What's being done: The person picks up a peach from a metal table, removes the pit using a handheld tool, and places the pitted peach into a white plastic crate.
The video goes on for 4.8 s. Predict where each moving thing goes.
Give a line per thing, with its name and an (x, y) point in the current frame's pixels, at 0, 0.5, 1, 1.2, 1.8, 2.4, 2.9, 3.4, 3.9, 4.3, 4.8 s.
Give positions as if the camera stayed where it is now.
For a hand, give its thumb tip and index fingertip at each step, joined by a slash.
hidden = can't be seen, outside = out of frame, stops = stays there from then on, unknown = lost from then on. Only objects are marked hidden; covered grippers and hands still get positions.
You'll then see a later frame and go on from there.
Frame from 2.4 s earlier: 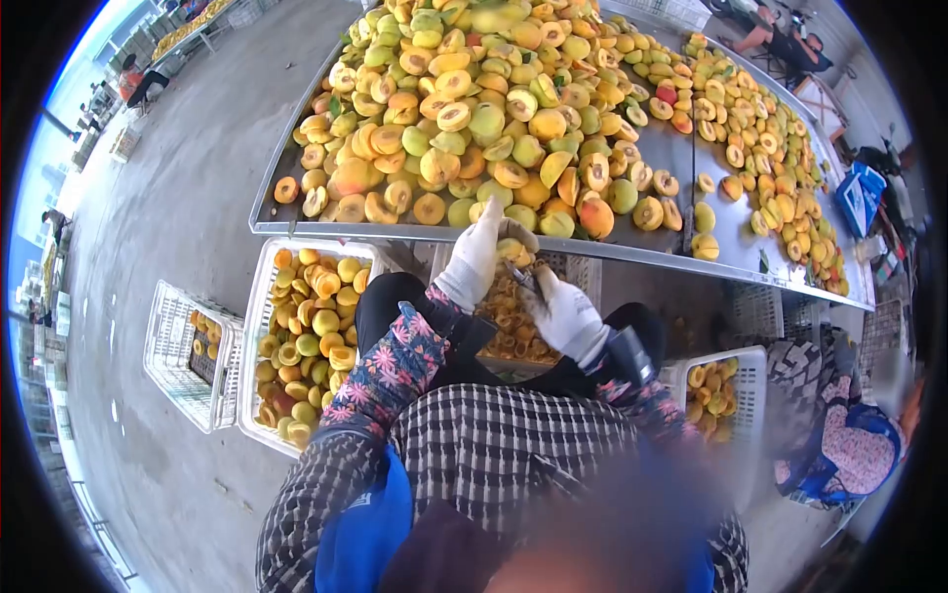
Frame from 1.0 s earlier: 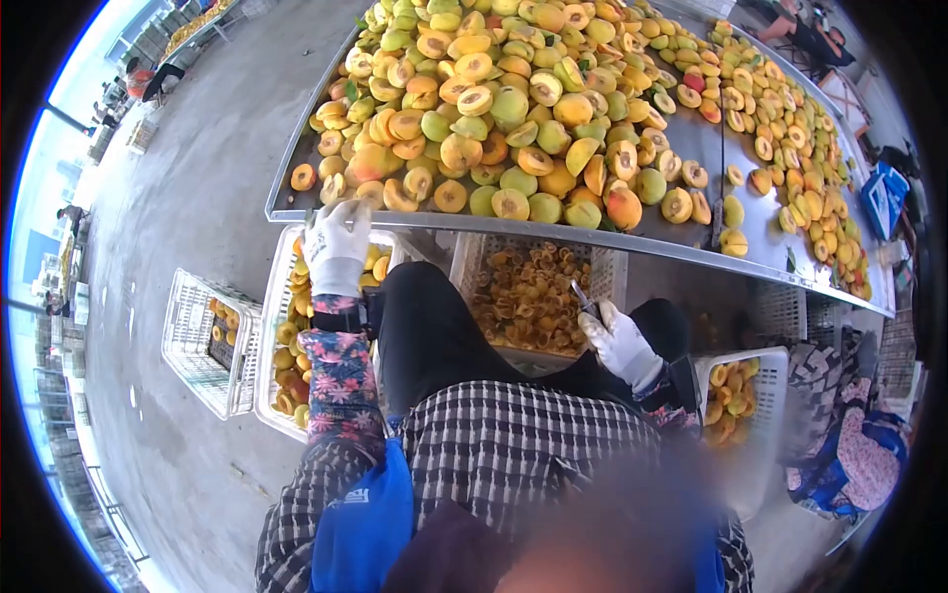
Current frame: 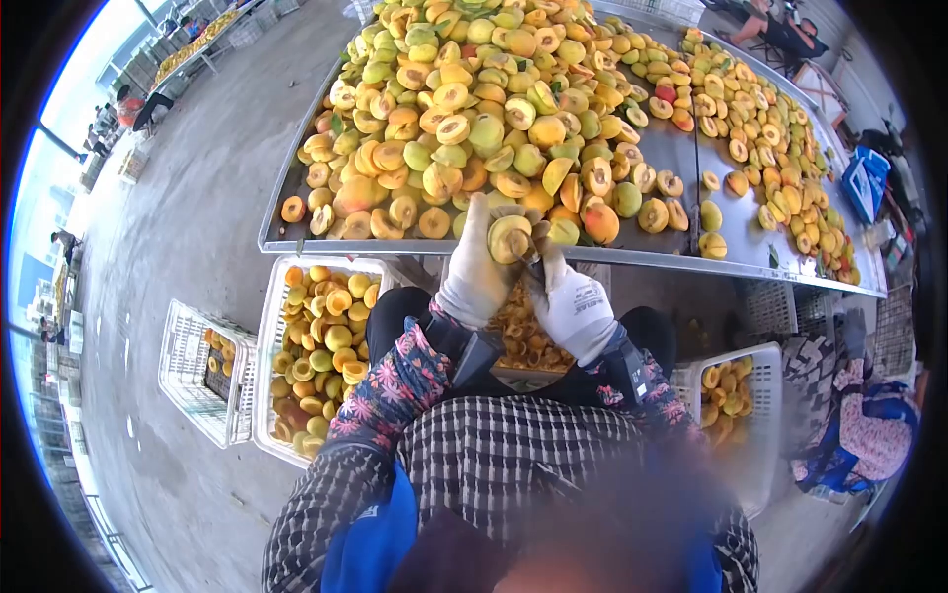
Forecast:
metal pitting tool: (533, 262) (524, 280) (553, 279) (565, 291) (577, 328) (565, 325) (507, 266) (509, 291) (526, 288) (536, 297) (586, 324)
yellow-green peach half: (510, 239) (516, 249) (541, 259) (552, 273) hidden hidden hidden hidden hidden hidden hidden
orange peach half: (434, 222) (434, 222) (434, 222) (434, 222) (434, 222) (433, 220) (480, 244) (495, 263) (514, 264) (531, 272) (491, 255)
left hand: (479, 199)/(514, 207) (500, 216)/(517, 225) (532, 220)/(550, 232) (552, 237)/(563, 249) (409, 234)/(413, 235) (444, 220)/(424, 211) (448, 206)/(485, 213) (471, 215)/(500, 243) (495, 216)/(522, 245) (525, 225)/(540, 256) (480, 211)/(501, 233)
right hand: (531, 285)/(544, 244) (519, 299)/(521, 277) (557, 291)/(544, 305) (561, 306)/(552, 314) (583, 347)/(593, 334) (567, 341)/(570, 307) (513, 291)/(521, 257) (505, 313)/(514, 290) (522, 304)/(509, 300) (530, 319)/(522, 308) (587, 338)/(597, 326)

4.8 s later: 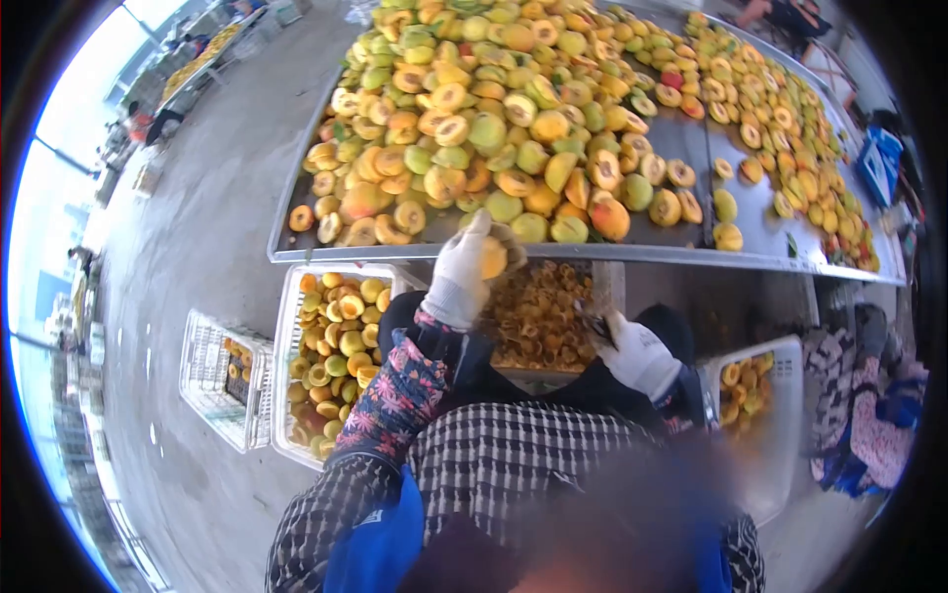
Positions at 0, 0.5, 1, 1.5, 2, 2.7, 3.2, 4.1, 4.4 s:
metal pitting tool: (595, 325) (573, 316) (544, 263) (561, 254) (535, 291) (535, 292) (536, 293) (543, 303) (543, 275)
pale yellow peach half: (409, 218) (362, 207) (479, 235) (520, 260) (512, 275) (515, 278) (519, 282) (531, 282) (546, 260)
left hand: (478, 213)/(502, 235) (409, 221)/(388, 208) (451, 214)/(475, 199) (497, 246)/(519, 228) (477, 228)/(516, 237) (497, 242)/(521, 242) (497, 238)/(522, 256) (518, 240)/(535, 259) (530, 234)/(545, 241)
right hand: (597, 340)/(608, 326) (575, 338)/(586, 324) (544, 307)/(525, 288) (554, 280)/(561, 254) (536, 308)/(543, 284) (540, 313)/(542, 284) (538, 316)/(548, 296) (539, 313)/(547, 304) (541, 287)/(522, 278)

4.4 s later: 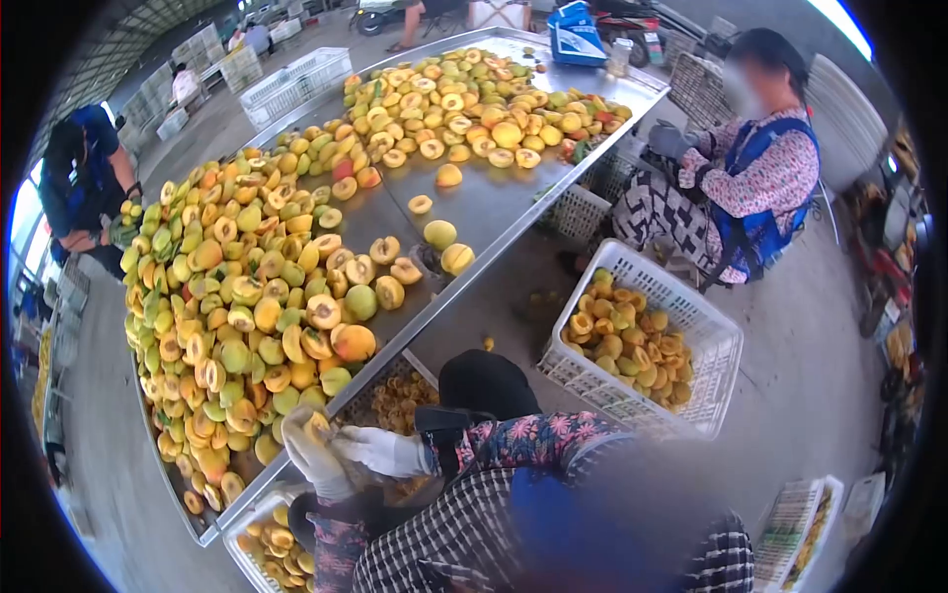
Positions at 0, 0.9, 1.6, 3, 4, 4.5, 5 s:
metal pitting tool: (335, 433) (341, 448) (329, 450) (345, 458) (351, 454) (380, 437) (367, 440)
pale yellow peach half: (315, 430) (312, 437) (310, 441) (327, 455) (321, 447) hidden hidden
left hand: (291, 423)/(308, 415) (283, 438)/(309, 431) (268, 440)/(294, 429) (281, 432)/(321, 435) (275, 433)/(299, 433) (239, 467)/(229, 467) (238, 444)/(231, 436)
right hand: (338, 444)/(327, 446) (343, 460)/(346, 445) (334, 467)/(334, 451) (355, 472)/(345, 462) (365, 470)/(368, 464) (400, 445)/(370, 425) (388, 449)/(359, 429)

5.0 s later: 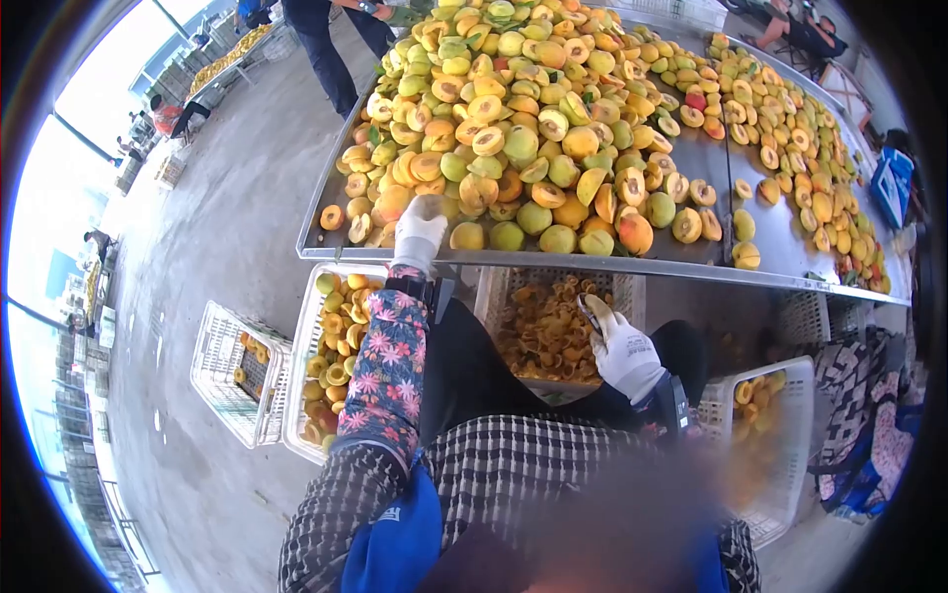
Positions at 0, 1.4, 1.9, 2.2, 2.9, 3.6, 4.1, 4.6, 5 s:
metal pitting tool: (590, 314) (552, 308) (544, 311) (546, 312) (549, 318) (596, 330) (568, 317) (542, 285) (556, 289)
golden peach half: (467, 237) (536, 277) (535, 278) (538, 285) (548, 290) hidden hidden hidden hidden
yellow-orange peach half: hidden hidden hidden hidden hidden hidden (430, 222) (527, 255) (540, 258)
left hand: (446, 211)/(442, 199) (504, 239)/(542, 251) (500, 246)/(534, 250) (511, 247)/(546, 261) (530, 243)/(559, 259) (353, 249)/(333, 242) (431, 211)/(417, 201) (487, 222)/(521, 224) (503, 225)/(544, 225)
right hand: (597, 337)/(594, 300) (547, 332)/(557, 302) (537, 334)/(542, 312) (545, 337)/(547, 316) (543, 335)/(536, 336) (594, 351)/(599, 331) (570, 341)/(574, 321) (537, 299)/(546, 274) (551, 304)/(560, 279)

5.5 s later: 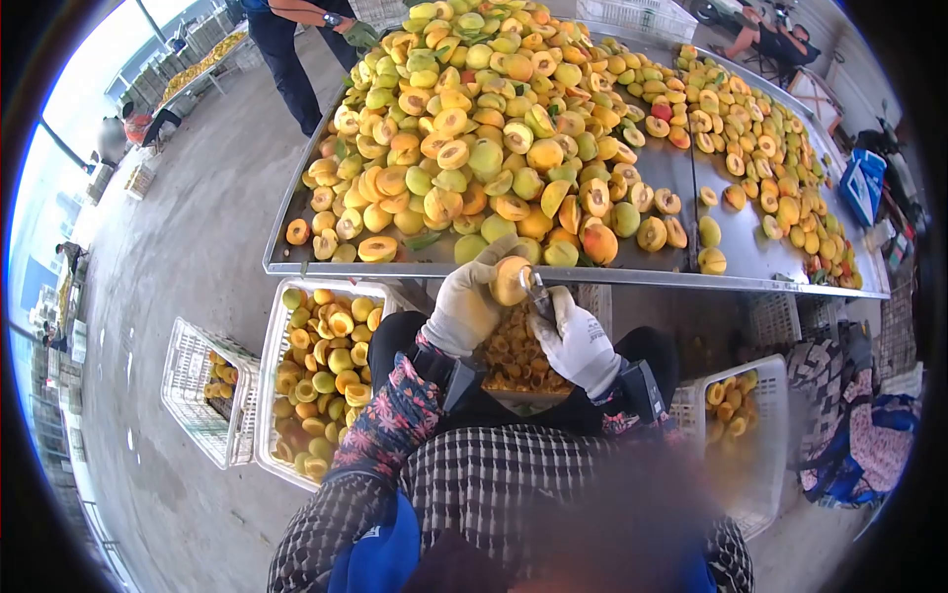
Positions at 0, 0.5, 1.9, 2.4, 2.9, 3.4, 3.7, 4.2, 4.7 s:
metal pitting tool: (539, 296) (527, 317) (512, 331) (512, 316) (516, 311) (510, 318) stops
yellow-orange peach half: (511, 280) (510, 292) (500, 306) (500, 291) (503, 289) (500, 296) (500, 299) (509, 294) (509, 293)
left hand: (485, 257)/(515, 242) (479, 248)/(517, 262) (470, 267)/(502, 282) (475, 267)/(493, 264) (469, 263)/(499, 264) (473, 267)/(499, 271) (479, 262)/(505, 274) stops
right hand: (537, 322)/(545, 300) (529, 337)/(533, 305) (513, 347)/(523, 326) (505, 330)/(514, 318) (506, 325)/(521, 310) (503, 335)/(514, 316) (509, 340)/(507, 319) stops

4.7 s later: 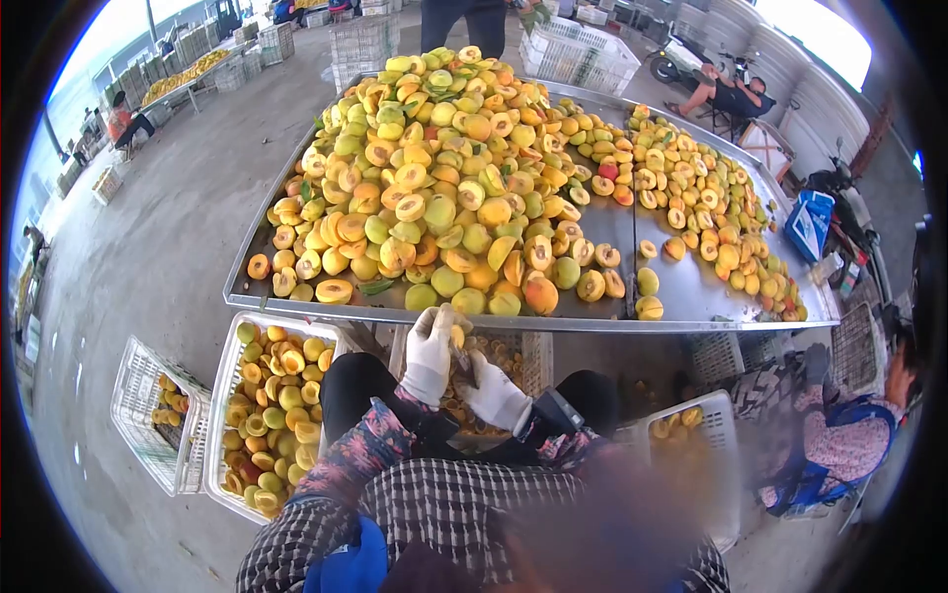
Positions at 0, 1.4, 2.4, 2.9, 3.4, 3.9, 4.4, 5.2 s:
metal pitting tool: (462, 363) (463, 364) (465, 368) (484, 370) (506, 384) (499, 394) (471, 332) (466, 351)
yellow peach half: hidden hidden hidden hidden hidden (421, 288) (443, 313) (452, 336)
left hand: (446, 309)/(456, 319) (447, 306)/(464, 321) (461, 310)/(469, 329) (443, 304)/(460, 318) (321, 309)/(306, 299) (433, 295)/(412, 273) (424, 291)/(444, 284) (433, 302)/(458, 310)
right hand: (458, 380)/(456, 362) (461, 383)/(461, 363) (459, 374)/(459, 387) (485, 380)/(474, 398) (508, 402)/(511, 377) (495, 405)/(500, 385) (471, 356)/(477, 333) (462, 370)/(468, 360)

